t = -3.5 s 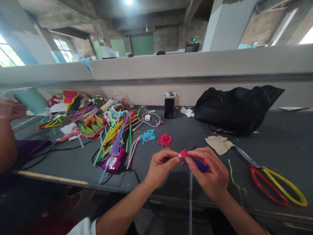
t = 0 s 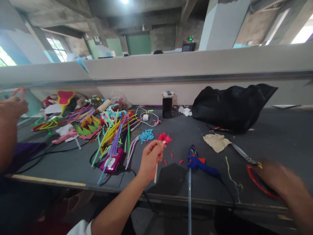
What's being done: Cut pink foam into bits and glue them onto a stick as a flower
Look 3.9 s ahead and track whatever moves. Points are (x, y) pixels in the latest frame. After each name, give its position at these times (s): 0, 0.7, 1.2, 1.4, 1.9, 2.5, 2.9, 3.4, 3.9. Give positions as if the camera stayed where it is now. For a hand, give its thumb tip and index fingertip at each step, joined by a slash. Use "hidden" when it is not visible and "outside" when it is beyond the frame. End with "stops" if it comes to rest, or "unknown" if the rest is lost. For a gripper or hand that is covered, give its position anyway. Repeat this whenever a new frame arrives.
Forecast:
stick with pink flower head: (158, 159) (161, 145) (165, 154) (162, 156) (163, 159) (164, 160) stops
red and yellow scissors: hidden hidden (236, 163) (208, 167) (201, 173) (202, 175) stops
left hand: (164, 144)/(164, 148) (159, 146)/(158, 152) (163, 153)/(160, 159) (161, 155)/(157, 160) (162, 158)/(158, 162) (163, 159)/(159, 163) (164, 159)/(159, 164) stops

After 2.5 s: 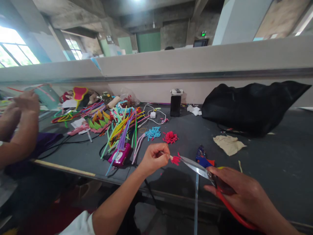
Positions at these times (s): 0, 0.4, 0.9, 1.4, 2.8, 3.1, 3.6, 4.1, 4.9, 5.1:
left hand: (170, 156)/(166, 161) (171, 157)/(166, 161) (172, 157)/(167, 162) (172, 158)/(167, 162) (169, 151)/(164, 156) (171, 149)/(163, 157) stops
right hand: (210, 186)/(209, 172) (211, 186)/(210, 173) (211, 187)/(210, 174) (211, 187)/(210, 174) (219, 178)/(214, 168) (222, 177)/(213, 167) (224, 179)/(213, 168) (225, 180)/(213, 168) (227, 180)/(214, 167) (228, 180)/(214, 167)

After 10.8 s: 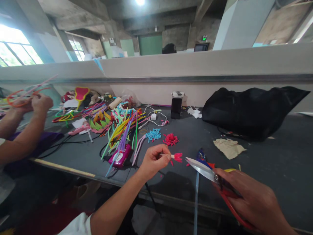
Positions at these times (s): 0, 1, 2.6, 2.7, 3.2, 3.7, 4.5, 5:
stick with pink flower head: (173, 156) (175, 153) (161, 155) (163, 154) (167, 153) (169, 154) (171, 160) (171, 161)
blue hot glue gun: (204, 161) (204, 161) (204, 161) (204, 161) (207, 167) (222, 160) (203, 160) (203, 161)
red and yellow scissors: (217, 178) (219, 176) (272, 184) (270, 180) stops
left hand: (171, 156)/(167, 161) (174, 156)/(175, 158) (165, 142)/(167, 143) (168, 142)/(168, 143) (171, 142)/(172, 143) (172, 142)/(173, 143) (178, 145)/(177, 149) (178, 146)/(177, 150)
right hand: (225, 184)/(215, 174) (224, 184)/(217, 172) (264, 173)/(265, 169) (240, 173)/(236, 159) (214, 172)/(208, 162) (207, 164)/(202, 161) (194, 167)/(195, 168) (194, 167)/(196, 169)

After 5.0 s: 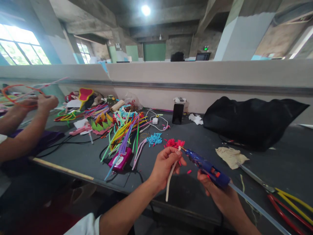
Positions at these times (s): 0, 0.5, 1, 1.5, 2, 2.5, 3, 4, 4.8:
stick with pink flower head: (173, 167) (173, 167) (172, 168) (171, 168) (171, 168) (170, 168) (169, 169) (167, 168) (161, 161)
blue hot glue gun: (209, 168) (209, 168) (208, 169) (209, 169) (209, 169) (207, 170) (208, 171) (210, 171) (218, 181)
left hand: (181, 152)/(180, 156) (181, 151)/(179, 156) (180, 151)/(179, 156) (180, 151)/(180, 156) (181, 152)/(179, 156) (180, 152)/(177, 156) (177, 152)/(179, 157) (177, 152)/(178, 156) (167, 148)/(167, 150)
right hand: (197, 175)/(198, 177) (196, 174)/(200, 178) (196, 174)/(202, 182) (195, 174)/(203, 186) (196, 173)/(201, 182) (195, 174)/(201, 184) (195, 175)/(201, 184) (197, 175)/(196, 174) (219, 186)/(217, 176)

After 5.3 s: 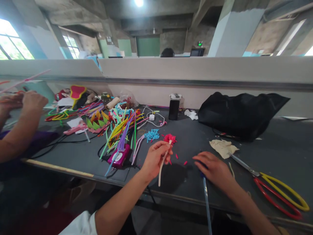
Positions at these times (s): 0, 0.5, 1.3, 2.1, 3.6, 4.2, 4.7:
stick with pink flower head: (164, 159) (168, 158) (176, 148) (182, 147) (183, 149) stops
small pink foam bit: (185, 163) (186, 157) (187, 147) stops
left hand: (171, 145)/(170, 147) (175, 146)/(175, 148) (179, 145)/(178, 150) (181, 150)/(181, 154) (182, 153)/(184, 157) (183, 151)/(185, 154) (184, 152)/(186, 155)
right hand: (198, 162)/(193, 159) (188, 157)/(187, 160) (191, 148)/(190, 146) (189, 148)/(188, 147) (190, 147)/(191, 147) stops

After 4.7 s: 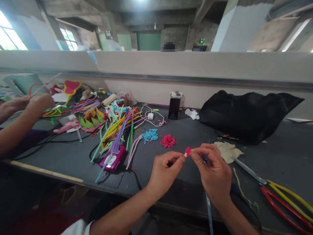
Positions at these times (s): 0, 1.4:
stick with pink flower head: (185, 155) (167, 157)
left hand: (185, 158)/(186, 161) (172, 145)/(173, 150)

